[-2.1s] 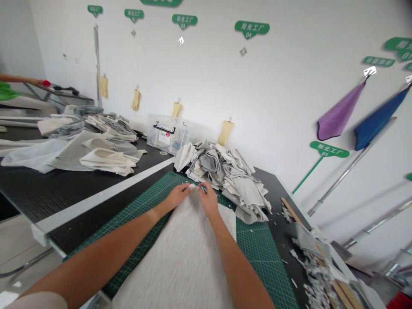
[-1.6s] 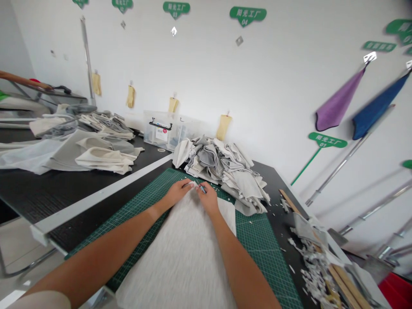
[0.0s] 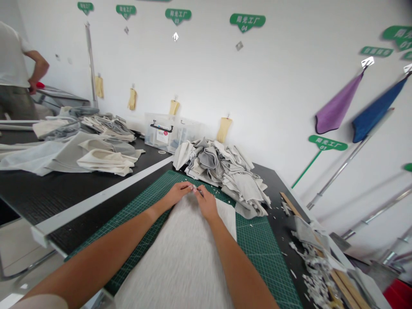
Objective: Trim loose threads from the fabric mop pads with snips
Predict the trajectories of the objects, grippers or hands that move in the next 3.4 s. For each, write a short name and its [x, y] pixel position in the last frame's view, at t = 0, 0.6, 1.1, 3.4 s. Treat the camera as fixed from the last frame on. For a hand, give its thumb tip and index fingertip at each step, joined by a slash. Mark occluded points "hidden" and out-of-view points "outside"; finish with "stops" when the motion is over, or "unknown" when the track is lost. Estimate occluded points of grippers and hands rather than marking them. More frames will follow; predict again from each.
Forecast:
off-white fabric mop pad: [183, 256] [183, 256] [183, 256] [229, 211]
blue-handled thread snips: [199, 191] [199, 193] [198, 193] [334, 170]
left hand: [193, 188]/[195, 189] [193, 188]/[196, 189] [192, 189]/[195, 190] [179, 202]/[175, 203]
right hand: [197, 190]/[196, 194] [196, 190]/[196, 194] [195, 191]/[195, 194] [306, 165]/[319, 177]

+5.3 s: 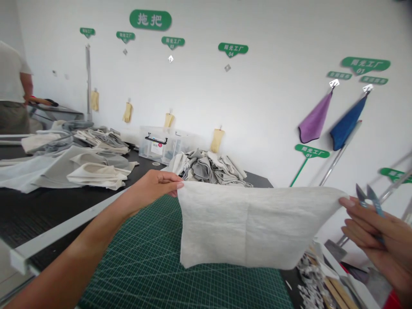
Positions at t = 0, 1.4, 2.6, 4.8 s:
off-white fabric mop pad: [248, 225] [223, 203] [242, 172] [103, 173]
blue-handled thread snips: hidden [317, 196] [395, 172] [241, 214]
left hand: [184, 185]/[185, 186] [187, 143]/[187, 141] [176, 121]/[172, 121] [125, 186]/[126, 186]

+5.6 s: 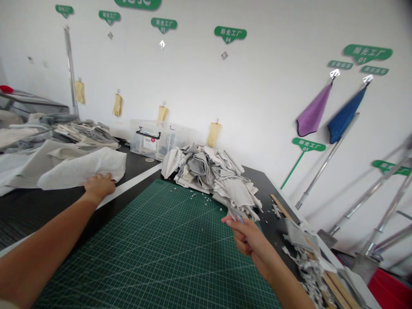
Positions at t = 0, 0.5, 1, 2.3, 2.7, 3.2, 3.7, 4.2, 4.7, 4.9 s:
blue-handled thread snips: [236, 215] [210, 210] [190, 208] [187, 214] [178, 210] [205, 224] [217, 227] [185, 182] [164, 156] [174, 185]
grey fabric mop pad: hidden hidden hidden [214, 143] [212, 186] [215, 258] [213, 265] [228, 234] [200, 278] [178, 280]
left hand: [114, 181]/[108, 177] [203, 207]/[210, 214] [194, 204]/[199, 210] [188, 206]/[192, 212] [186, 201]/[190, 203] [222, 237]/[216, 234] [227, 244]/[223, 244] [199, 196]/[191, 193] [179, 180]/[174, 172] [175, 202]/[174, 197]
right hand: [229, 219]/[224, 220] [209, 213]/[208, 212] [191, 214]/[192, 210] [231, 130]/[230, 131] [240, 161]/[239, 163] [233, 229]/[224, 228] [229, 244]/[226, 260] [286, 235]/[279, 233] [304, 241]/[291, 235] [259, 248]/[257, 253]

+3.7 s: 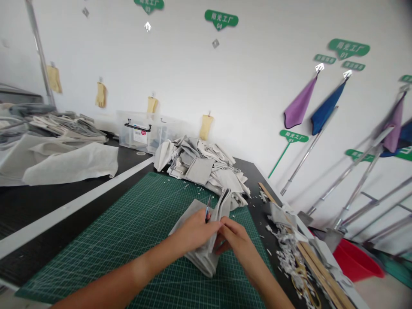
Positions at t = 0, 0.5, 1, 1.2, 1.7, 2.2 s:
blue-handled thread snips: [208, 210] [178, 170] [156, 146] [167, 176] [166, 177] hidden
grey fabric mop pad: [205, 240] [217, 213] [193, 248] [175, 255] [177, 265] hidden
left hand: [217, 223]/[213, 223] [191, 183]/[184, 180] [172, 168]/[167, 162] [169, 191]/[168, 186] [175, 193]/[169, 196] unknown
right hand: [218, 222]/[216, 235] [266, 211]/[261, 210] [278, 214]/[270, 211] [244, 225]/[243, 230] [276, 291]/[271, 298] [238, 281]/[233, 288]

